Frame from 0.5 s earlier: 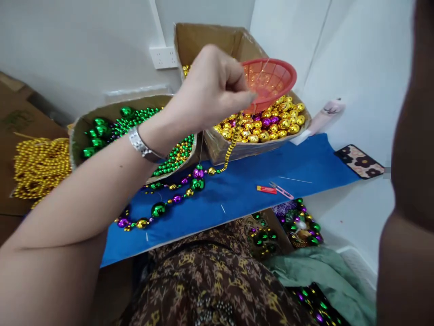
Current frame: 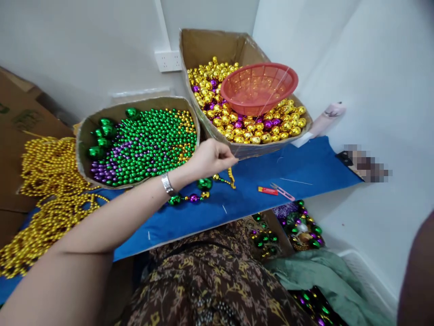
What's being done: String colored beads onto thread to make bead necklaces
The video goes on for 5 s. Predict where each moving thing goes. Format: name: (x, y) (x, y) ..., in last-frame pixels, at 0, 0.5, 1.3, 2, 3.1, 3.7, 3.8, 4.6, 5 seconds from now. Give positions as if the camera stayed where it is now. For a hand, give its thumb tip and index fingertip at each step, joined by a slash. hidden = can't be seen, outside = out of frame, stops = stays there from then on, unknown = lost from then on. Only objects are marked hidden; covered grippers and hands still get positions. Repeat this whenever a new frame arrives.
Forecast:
gold, green and purple bead necklace: (203, 186) (211, 178) (216, 191) (214, 189) (208, 186) (209, 187) (209, 186) (202, 177) (214, 181)
left hand: (237, 160)/(231, 167) (254, 195)/(248, 201) (229, 175)/(232, 173) (227, 175)/(229, 169) (202, 177)/(202, 185) (206, 173)/(204, 177) (205, 173)/(201, 178) (208, 151)/(202, 158) (219, 174)/(217, 179)

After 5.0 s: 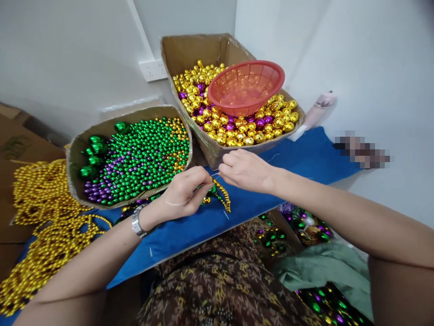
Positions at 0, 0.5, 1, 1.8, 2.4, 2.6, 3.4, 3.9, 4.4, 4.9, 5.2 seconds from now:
gold, green and purple bead necklace: (209, 193) (209, 198) (207, 196) (213, 193) (209, 195) (209, 196) (203, 194) (204, 198) stops
left hand: (212, 186)/(211, 192) (213, 184)/(213, 189) (209, 176)/(209, 180) (212, 192)/(212, 195) (208, 195)/(208, 198) (205, 194)/(203, 200) (201, 198)/(204, 195) (201, 196)/(207, 193) (181, 189)/(182, 201) (188, 186)/(184, 198) (187, 191)/(191, 199)
right hand: (219, 172)/(231, 179) (217, 186)/(216, 195) (209, 173)/(204, 171) (220, 199)/(214, 195) (226, 179)/(224, 182) (222, 179)/(222, 183) (206, 185)/(206, 187) (211, 188)/(212, 195) (230, 178)/(229, 184) (225, 182)/(229, 191) (224, 190)/(223, 199)

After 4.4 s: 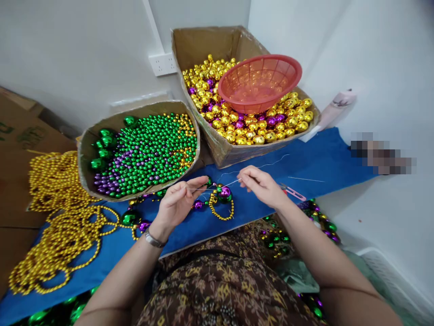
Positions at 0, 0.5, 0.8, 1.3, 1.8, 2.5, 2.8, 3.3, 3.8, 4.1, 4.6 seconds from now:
gold, green and purple bead necklace: (207, 197) (208, 198) (208, 196) (211, 203) (208, 201) (204, 194) (206, 198) (203, 198) (205, 196) (207, 197) (186, 202)
left hand: (189, 186)/(189, 198) (195, 183)/(190, 195) (194, 188)/(197, 196) (212, 194)/(214, 196) (205, 189)/(208, 195) (209, 191)/(211, 196) (203, 189)/(207, 192) (199, 190)/(197, 197) (198, 190)/(194, 199) (199, 192)/(198, 201) (214, 195)/(217, 188)
right hand: (239, 177)/(238, 183) (234, 181)/(237, 190) (231, 188)/(230, 197) (202, 179)/(202, 182) (212, 193)/(206, 190) (210, 198)/(208, 202) (210, 195)/(212, 199) (236, 177)/(234, 183) (231, 187)/(237, 193) (226, 191)/(230, 194) (213, 183)/(215, 192)

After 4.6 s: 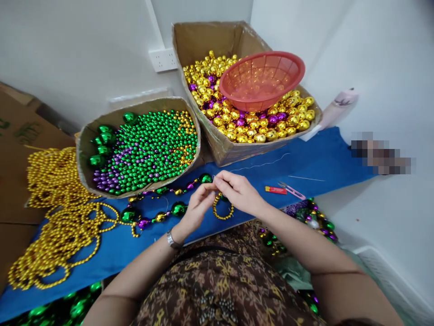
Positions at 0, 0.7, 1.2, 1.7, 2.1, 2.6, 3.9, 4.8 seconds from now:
gold, green and purple bead necklace: (186, 199) (201, 200) (192, 199) (190, 198) (189, 199) (188, 199) (195, 200) (195, 201)
pink thread snips: (294, 191) (294, 191) (292, 188) (260, 191) (221, 195) (217, 194) (259, 199) (259, 199)
red lighter: (275, 190) (275, 190) (275, 190) (275, 190) (275, 190) (275, 190) (234, 196) (228, 194)
left hand: (215, 193)/(218, 186) (211, 199)/(210, 192) (215, 202)/(215, 190) (214, 204)/(215, 187) (215, 205)/(217, 187) (215, 205)/(216, 186) (218, 206)/(220, 181) (218, 206)/(220, 181)
right hand: (214, 180)/(215, 190) (234, 171)/(231, 170) (297, 192)/(292, 187) unknown

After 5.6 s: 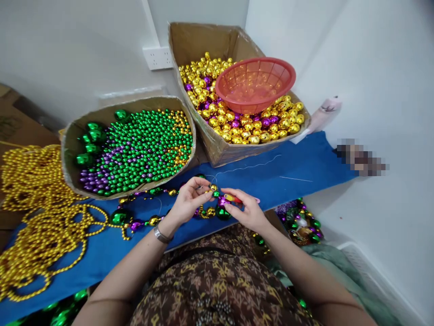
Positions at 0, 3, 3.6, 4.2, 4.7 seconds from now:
red lighter: (233, 198) (287, 204) (262, 191) stops
length of white thread: hidden (184, 178) (175, 193) (205, 196) (209, 193)
left hand: (212, 194)/(210, 185) (159, 183)/(167, 165) (156, 197)/(164, 186) (201, 202)/(211, 196) (189, 200)/(190, 195)
right hand: (224, 204)/(221, 191) (275, 200)/(275, 195) (197, 199)/(194, 189) (206, 181)/(204, 186) (219, 185)/(219, 179)

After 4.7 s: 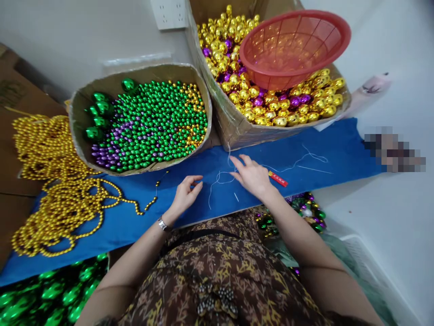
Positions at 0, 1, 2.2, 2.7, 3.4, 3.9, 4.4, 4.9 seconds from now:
length of white thread: (222, 177) (224, 167) stops
thin beading needle: hidden hidden hidden hidden hidden (204, 176) (196, 171) (193, 171)
left hand: (201, 183)/(201, 178) (192, 164)/(193, 164) (192, 176)/(192, 167) (192, 176)/(192, 168) (191, 176)/(194, 169) (201, 179)/(202, 181) (196, 178)/(196, 180) (193, 179)/(193, 180)
right hand: (233, 170)/(234, 163) (212, 193)/(210, 193) (196, 162)/(194, 161) (196, 163)/(195, 162) (197, 168)/(196, 168) (208, 177)/(207, 174) (211, 192)/(210, 194) (224, 207)/(225, 211)

